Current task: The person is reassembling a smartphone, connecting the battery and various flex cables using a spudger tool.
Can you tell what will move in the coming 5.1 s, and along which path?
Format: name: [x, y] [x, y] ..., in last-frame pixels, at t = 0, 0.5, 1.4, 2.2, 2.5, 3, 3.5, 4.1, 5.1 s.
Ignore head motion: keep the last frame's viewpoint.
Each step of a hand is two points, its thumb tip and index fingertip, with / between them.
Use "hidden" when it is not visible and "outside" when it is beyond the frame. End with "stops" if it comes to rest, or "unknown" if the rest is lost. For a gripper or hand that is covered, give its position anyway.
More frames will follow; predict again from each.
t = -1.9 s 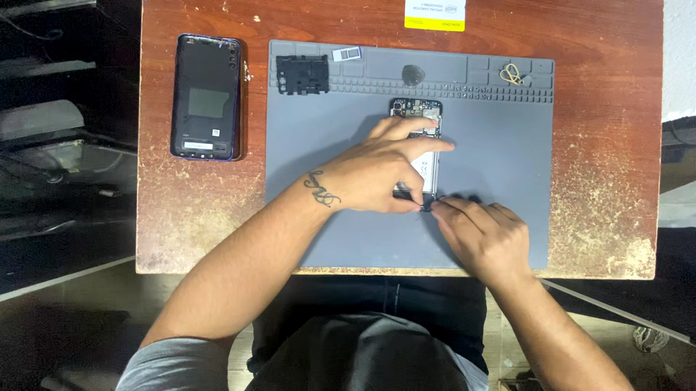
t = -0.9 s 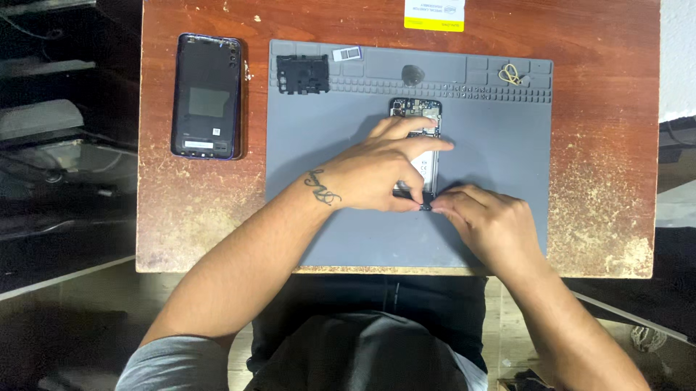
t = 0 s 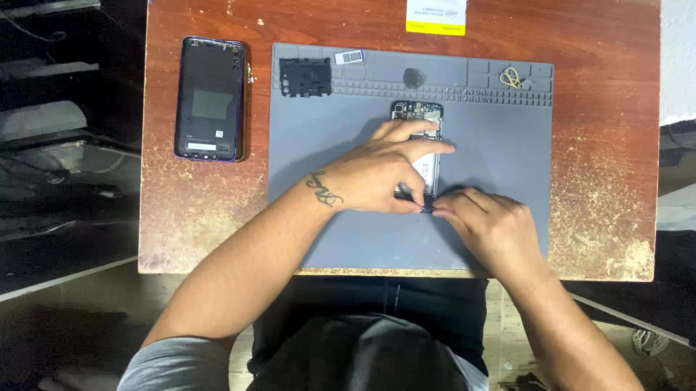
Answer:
left hand: [415, 214]/[417, 207] [429, 215]/[421, 206] [453, 210]/[427, 206] [445, 212]/[428, 209] [449, 223]/[453, 200] [450, 217]/[453, 211] [447, 217]/[439, 210] [446, 216]/[443, 209] [449, 221]/[451, 205]
right hand: [435, 207]/[439, 206] [491, 202]/[483, 201] [451, 208]/[467, 203] [455, 211]/[453, 209] [444, 211]/[464, 204] [449, 212]/[454, 204] [460, 210]/[454, 200] [461, 213]/[456, 200] [450, 211]/[460, 206]

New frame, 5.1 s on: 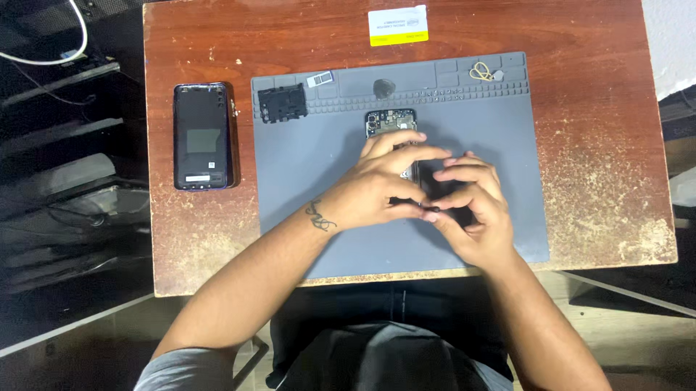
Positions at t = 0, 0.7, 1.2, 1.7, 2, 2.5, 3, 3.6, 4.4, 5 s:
opened smartphone with exposed battery: [393, 162] [393, 162] [393, 162] [393, 162] [393, 162] [393, 162] [393, 162] [393, 162] [394, 161] [403, 148]
thin black screwdriver tool: hidden hidden hidden hidden hidden [331, 82] [329, 83] [340, 92] [359, 197] [380, 200]
left hand: [427, 220]/[427, 205] [428, 220]/[425, 210] [428, 222]/[425, 208] [431, 215]/[427, 207] [374, 122]/[369, 104] [335, 99]/[328, 87] [335, 97]/[327, 95] [340, 102]/[340, 71] [377, 211]/[378, 208] [391, 195]/[401, 200]
right hand: [423, 211]/[433, 204] [423, 215]/[432, 203] [425, 212]/[425, 205] [428, 219]/[432, 202] [503, 159]/[514, 132] [464, 99]/[462, 94] [462, 96]/[465, 93] [468, 95]/[479, 86] [418, 215]/[418, 211] [416, 206]/[421, 203]

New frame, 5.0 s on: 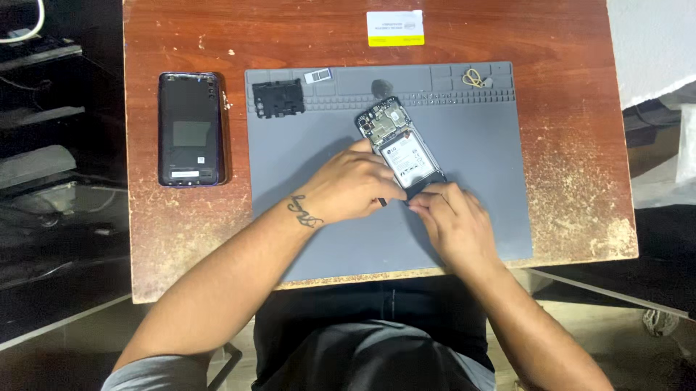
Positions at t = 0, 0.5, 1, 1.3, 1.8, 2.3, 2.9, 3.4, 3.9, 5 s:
thin black screwdriver tool: [381, 200] [381, 203] [380, 202] [403, 199] [428, 198] [429, 197] [426, 200] [426, 203] [440, 202] [426, 203]
left hand: [392, 195]/[402, 200] [388, 196]/[402, 202] [386, 197]/[399, 202] [390, 211]/[413, 186] [413, 197]/[422, 190] [418, 201]/[426, 195] [415, 204]/[421, 198] [415, 206]/[418, 203] [420, 207]/[419, 201] [421, 207]/[426, 203]
right hand: [415, 206]/[420, 203] [413, 203]/[421, 203] [414, 207]/[420, 207] [418, 216]/[419, 200] [434, 198]/[435, 193] [428, 196]/[427, 189] [421, 200]/[424, 193] [427, 202]/[416, 195] [413, 207]/[423, 195] [426, 204]/[426, 199]

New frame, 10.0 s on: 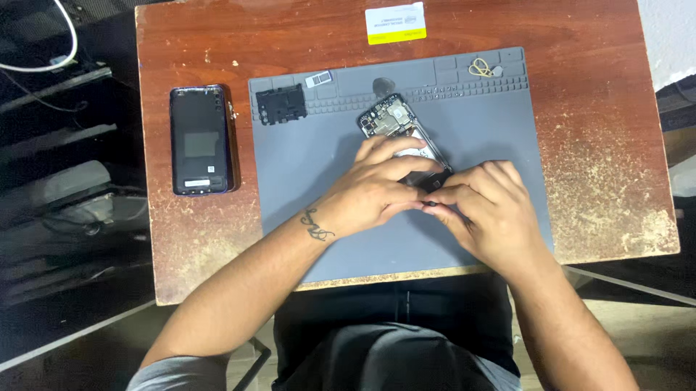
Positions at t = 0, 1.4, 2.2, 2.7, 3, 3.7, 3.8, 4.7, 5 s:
thin black screwdriver tool: [432, 202] [341, 84] [357, 125] [375, 155] [375, 156] [377, 160] [377, 160] [384, 161] [414, 182]
left hand: [424, 209]/[423, 204] [337, 103]/[334, 85] [350, 129]/[358, 122] [366, 157]/[373, 150] [366, 155]/[373, 152] [366, 158]/[374, 155] [366, 158]/[374, 154] [379, 164]/[379, 159] [408, 185]/[409, 184]
right hand: [426, 206]/[431, 199] [465, 102]/[468, 98] [447, 161]/[452, 158] [407, 193]/[414, 193] [409, 192]/[416, 192] [414, 196]/[414, 192] [413, 193]/[414, 190] [421, 196]/[417, 192] [418, 188]/[418, 172]

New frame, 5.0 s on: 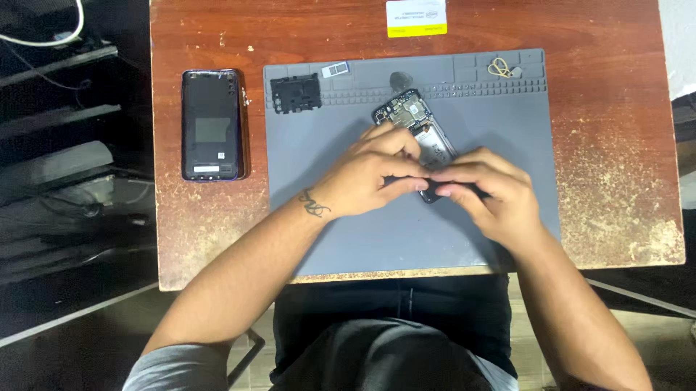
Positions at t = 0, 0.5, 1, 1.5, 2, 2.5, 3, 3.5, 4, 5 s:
opened smartphone with exposed battery: [419, 144] [419, 144] [419, 144] [419, 144] [419, 144] [423, 142] [430, 140] [435, 141] [428, 141] [421, 139]
thin black screwdriver tool: [431, 179] [432, 174] [431, 174] [432, 175] [433, 178] [478, 169] [500, 170] [471, 197] [464, 199] hidden
left hand: [424, 181]/[425, 180] [432, 186]/[432, 182] [431, 184]/[426, 185] [430, 184]/[424, 185] [428, 186]/[427, 185] [422, 189]/[409, 187] [411, 179]/[408, 191] [442, 185]/[441, 184] [441, 184]/[443, 178] [417, 191]/[414, 191]
right hand: [435, 185]/[436, 169] [433, 176]/[433, 165] [433, 173]/[430, 164] [433, 173]/[430, 164] [435, 175]/[433, 168] [461, 172]/[462, 164] [510, 165]/[511, 165] [461, 197]/[467, 188] [447, 186]/[455, 187] [442, 182]/[448, 177]

